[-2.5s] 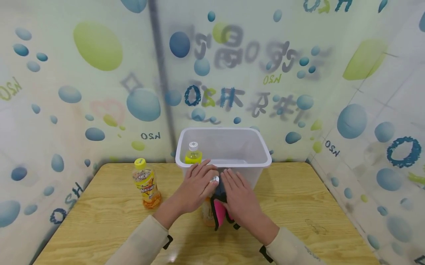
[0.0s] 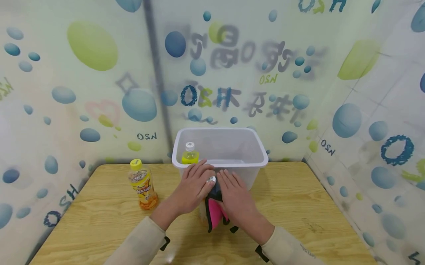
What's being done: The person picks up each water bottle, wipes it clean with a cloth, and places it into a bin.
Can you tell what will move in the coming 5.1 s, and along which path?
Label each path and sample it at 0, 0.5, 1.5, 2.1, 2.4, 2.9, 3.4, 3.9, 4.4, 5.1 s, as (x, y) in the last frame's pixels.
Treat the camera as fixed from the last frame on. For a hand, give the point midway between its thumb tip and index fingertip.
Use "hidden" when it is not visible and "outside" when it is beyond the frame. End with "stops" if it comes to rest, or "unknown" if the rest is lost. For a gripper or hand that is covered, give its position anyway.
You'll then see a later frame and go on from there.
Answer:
orange drink bottle with white cap: (204, 208) (207, 203) (209, 203) (211, 203) (210, 203) stops
dark grey and pink cloth: (214, 206) (221, 214) (226, 213) (231, 213) (231, 214) (226, 209) (220, 207) (220, 207) (222, 218) (223, 215)
right hand: (214, 188) (217, 195) (218, 211) (228, 201) (229, 199) (225, 191) (216, 188) (216, 191) (217, 200) (215, 210)

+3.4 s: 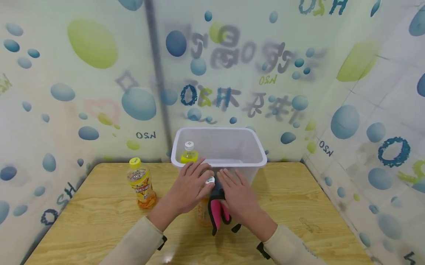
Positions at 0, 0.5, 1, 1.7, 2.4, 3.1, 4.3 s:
dark grey and pink cloth: (218, 207) (219, 207) (220, 217) (222, 214) (217, 208) (219, 213) (226, 214)
right hand: (215, 188) (215, 190) (215, 200) (213, 210) (214, 189) (215, 195) (212, 212)

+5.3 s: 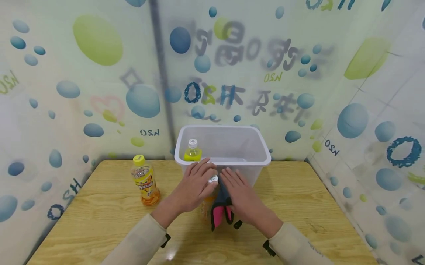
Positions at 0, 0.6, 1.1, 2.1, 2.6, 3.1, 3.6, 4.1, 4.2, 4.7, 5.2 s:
orange drink bottle with white cap: (207, 202) (210, 201) (209, 201) (209, 202) (210, 202) (209, 202) (210, 202) (210, 201) (210, 200) (217, 168) (216, 136)
dark grey and pink cloth: (222, 206) (222, 211) (226, 211) (245, 205) (250, 214) (249, 217) stops
left hand: (213, 179) (213, 179) (212, 179) (212, 178) (212, 178) (212, 178) (212, 178) (210, 179) (209, 177) (205, 139) (207, 109)
right hand: (221, 192) (219, 209) (218, 211) (255, 193) (250, 211) (233, 225) (229, 227) (244, 200) (251, 192) (269, 160) (260, 154)

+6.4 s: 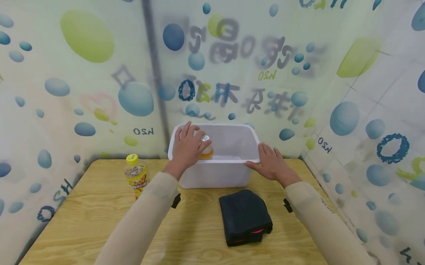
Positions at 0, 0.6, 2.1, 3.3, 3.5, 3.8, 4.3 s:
yellow-labelled bottle with yellow cap: (138, 179) (138, 179) (138, 179) (138, 179) (139, 185) (142, 188) (144, 194)
left hand: (204, 139) (201, 141) (153, 140) (132, 157) (134, 158) (136, 160) (139, 162)

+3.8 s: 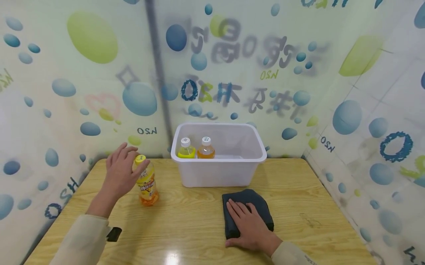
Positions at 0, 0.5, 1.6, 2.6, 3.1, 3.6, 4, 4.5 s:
yellow-labelled bottle with yellow cap: (146, 182) (149, 187) (190, 195) (206, 200) stops
dark grey and pink cloth: (247, 214) (247, 213) (236, 205) (223, 202) (222, 201) (223, 211) (226, 209) (226, 209)
left hand: (140, 158) (143, 161) (188, 170) (207, 174) (209, 176) stops
right hand: (222, 223) (222, 219) (231, 193) (213, 181) (212, 184) (214, 194) (211, 207) (210, 206)

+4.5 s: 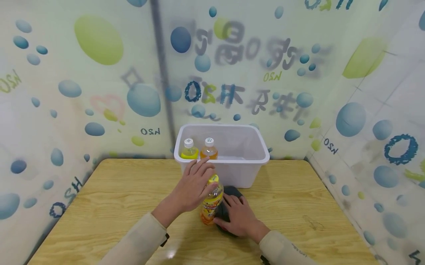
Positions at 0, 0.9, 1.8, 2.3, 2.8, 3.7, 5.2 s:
dark grey and pink cloth: (229, 210) (227, 206) (225, 199) (225, 208) (228, 206) (226, 202) (226, 205)
right hand: (213, 207) (220, 190) (223, 190) (217, 202) (216, 210) (220, 186) (215, 210)

